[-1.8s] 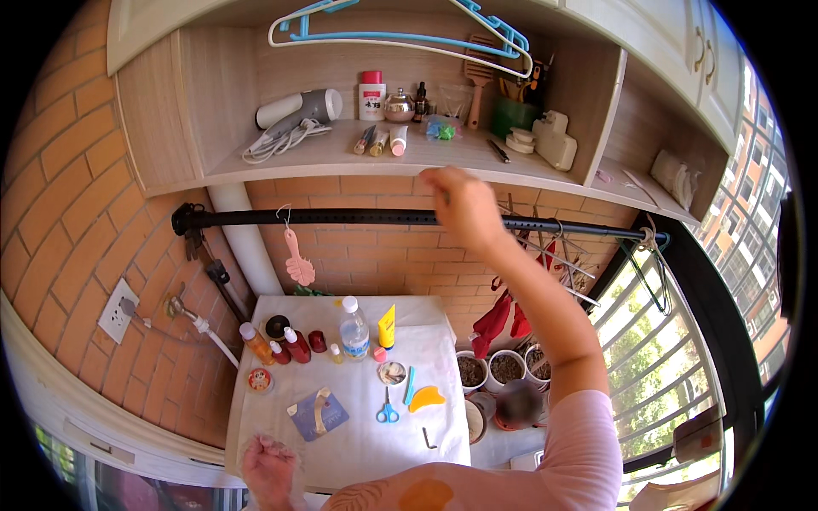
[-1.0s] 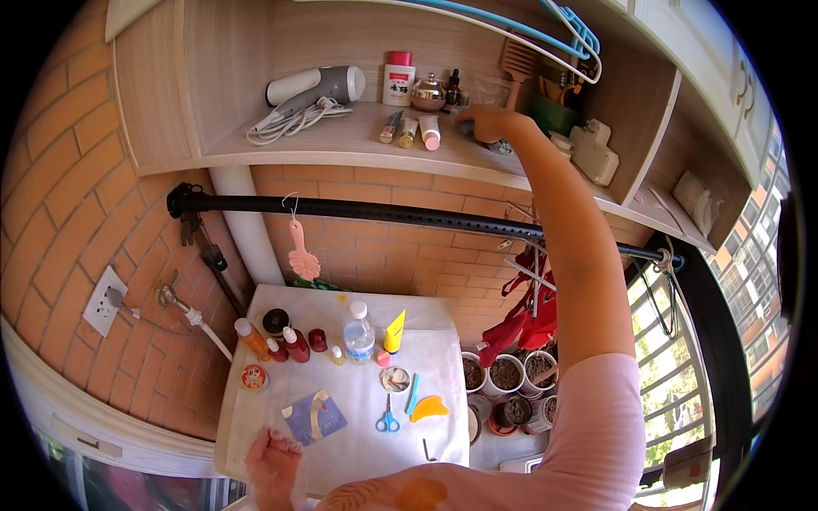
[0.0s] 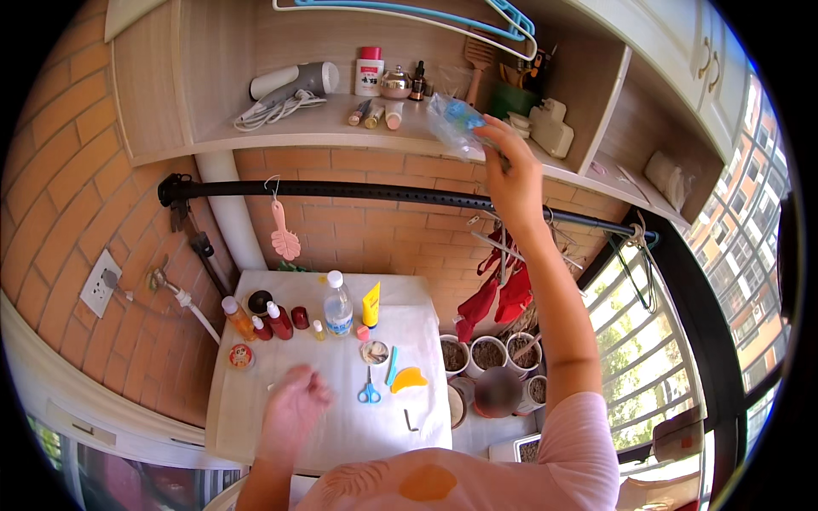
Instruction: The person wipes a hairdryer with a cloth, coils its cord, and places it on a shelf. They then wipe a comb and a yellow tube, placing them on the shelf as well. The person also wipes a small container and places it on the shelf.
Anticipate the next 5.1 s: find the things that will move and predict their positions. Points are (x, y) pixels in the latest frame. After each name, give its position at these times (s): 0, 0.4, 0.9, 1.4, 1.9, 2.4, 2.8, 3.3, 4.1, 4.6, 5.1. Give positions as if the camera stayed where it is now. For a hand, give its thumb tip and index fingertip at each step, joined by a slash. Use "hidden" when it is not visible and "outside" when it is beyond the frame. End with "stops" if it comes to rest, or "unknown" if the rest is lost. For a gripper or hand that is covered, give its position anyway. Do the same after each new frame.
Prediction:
clear plastic bag with blue and green balls: (458, 124) (488, 270) (570, 281) (672, 180) (592, 150) (578, 140) (591, 146) hidden hidden hidden hidden
grey-green cloth: (502, 161) (532, 306) (643, 229) (682, 194) (606, 162) (591, 155) (631, 141) (516, 367) (469, 434) (469, 428) (453, 437)
clear plastic water bottle: (337, 307) (337, 307) (337, 307) (337, 307) (337, 307) (337, 307) (337, 307) (337, 307) (340, 302) (222, 383) (210, 400)
left hand: (302, 376)/(308, 371) (441, 289)/(442, 264) (578, 316)/(573, 292) (542, 341)/(535, 332) (431, 392)/(417, 389) (438, 414)/(434, 412) (418, 412)/(415, 407) (318, 430)/(317, 425) (349, 314)/(330, 289) (241, 387)/(218, 371) (234, 415)/(204, 403)
right hand: (491, 150)/(480, 132) (517, 329)/(511, 314) (588, 327)/(595, 310) (675, 191)/(677, 174) (601, 151)/(589, 141) (584, 141)/(574, 129) (634, 118)/(630, 111) (502, 340)/(488, 343) (477, 423)/(464, 416) (474, 416)/(460, 415) (457, 426)/(445, 419)

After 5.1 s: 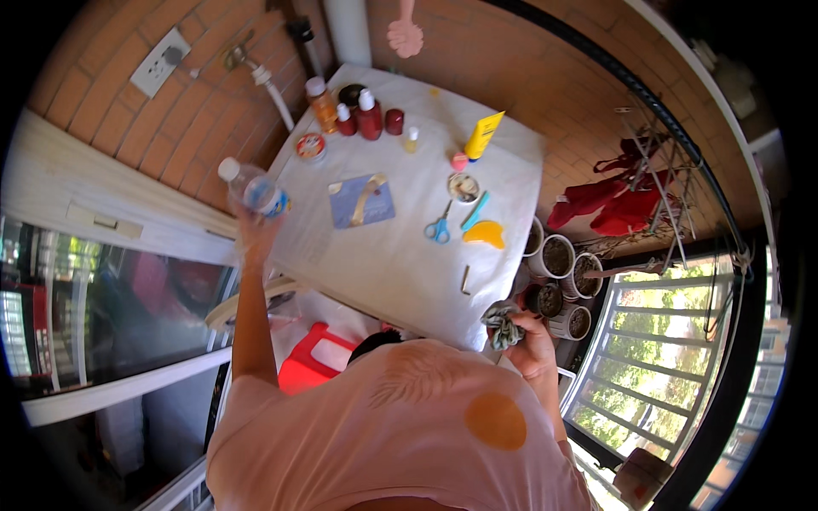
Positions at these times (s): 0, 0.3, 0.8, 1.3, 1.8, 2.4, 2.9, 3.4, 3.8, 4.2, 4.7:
grey-green cloth: (502, 326) (506, 332) (522, 387) (581, 289) (606, 277) (632, 263) (622, 286) (594, 288) (617, 277) (632, 269) (622, 289)
yellow tube with blue cap: (482, 135) (482, 135) (495, 122) (558, 227) (552, 284) (564, 291) (564, 315) (558, 294) (556, 300) (576, 336) (569, 341)
left hand: (278, 211)/(249, 193) (367, 208)/(361, 192) (505, 133)/(494, 123) (538, 183)/(559, 226) (536, 244)/(538, 281) (551, 272)/(549, 282) (558, 305)/(555, 297) (538, 243)/(565, 268) (543, 266)/(564, 284) (565, 306)/(585, 313) (562, 306)/(571, 336)
right hand: (513, 317)/(505, 300) (522, 321)/(506, 315) (536, 388)/(527, 376) (571, 295)/(586, 276) (548, 287)/(546, 279) (621, 262)/(628, 247) (609, 282)/(621, 272) (589, 295)/(602, 285) (555, 311)/(549, 308) (633, 263)/(637, 247) (612, 283)/(624, 274)

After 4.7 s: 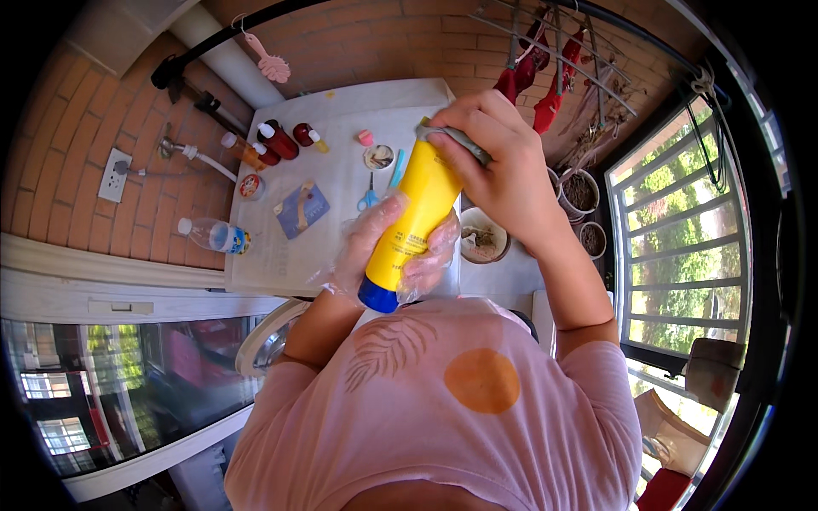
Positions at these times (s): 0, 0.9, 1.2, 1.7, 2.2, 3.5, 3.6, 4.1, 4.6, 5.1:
grey-green cloth: (458, 141) (366, 214) (398, 208) (435, 162) (454, 106) outside outside outside outside outside
yellow tube with blue cap: (412, 217) (345, 156) (334, 164) (336, 150) (361, 201) hidden outside outside outside outside
left hand: (387, 190)/(442, 219) (317, 152)/(360, 137) (303, 126)/(327, 131) (294, 127)/(349, 117) (357, 167)/(397, 170) (292, 198)/(290, 182) (293, 198)/(292, 184) (295, 180)/(300, 176) stops
right hand: (440, 141)/(444, 125) (388, 252)/(354, 255) (396, 228)/(381, 200) (435, 133)/(442, 123) (456, 96)/(457, 80) unknown

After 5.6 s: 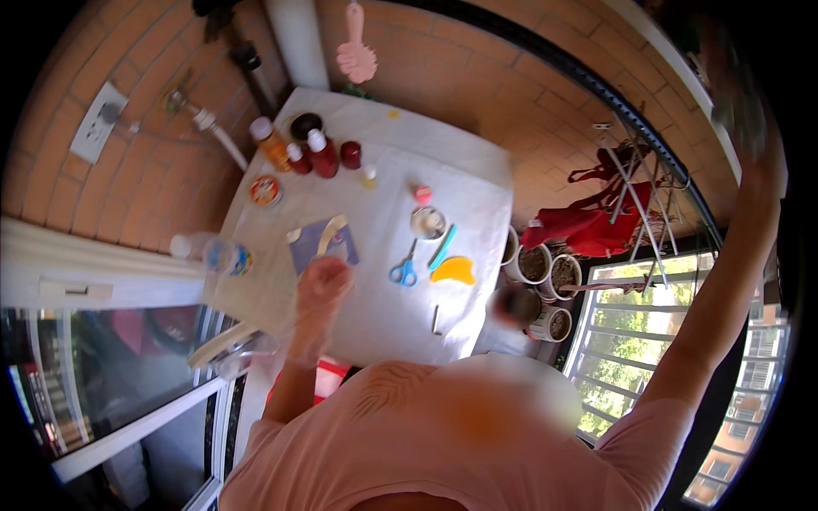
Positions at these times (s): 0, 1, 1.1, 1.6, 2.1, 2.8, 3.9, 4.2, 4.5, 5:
grey-green cloth: (744, 115) (546, 310) (520, 338) (504, 363) (504, 345) (492, 395) (480, 356) (494, 341) (492, 350) (559, 327)
small yellow bottle with white cap: (369, 178) (479, 303) (482, 310) (490, 342) (498, 376) (505, 419) (475, 362) (465, 344) (488, 336) (494, 378)
left hand: (346, 272)/(341, 264) (477, 289)/(493, 287) (490, 335)/(498, 329) (489, 374)/(498, 346) (483, 370)/(482, 358) (488, 373)/(500, 358) (461, 337)/(476, 318) (439, 330)/(446, 293) (499, 337)/(500, 316) (482, 363)/(481, 365)

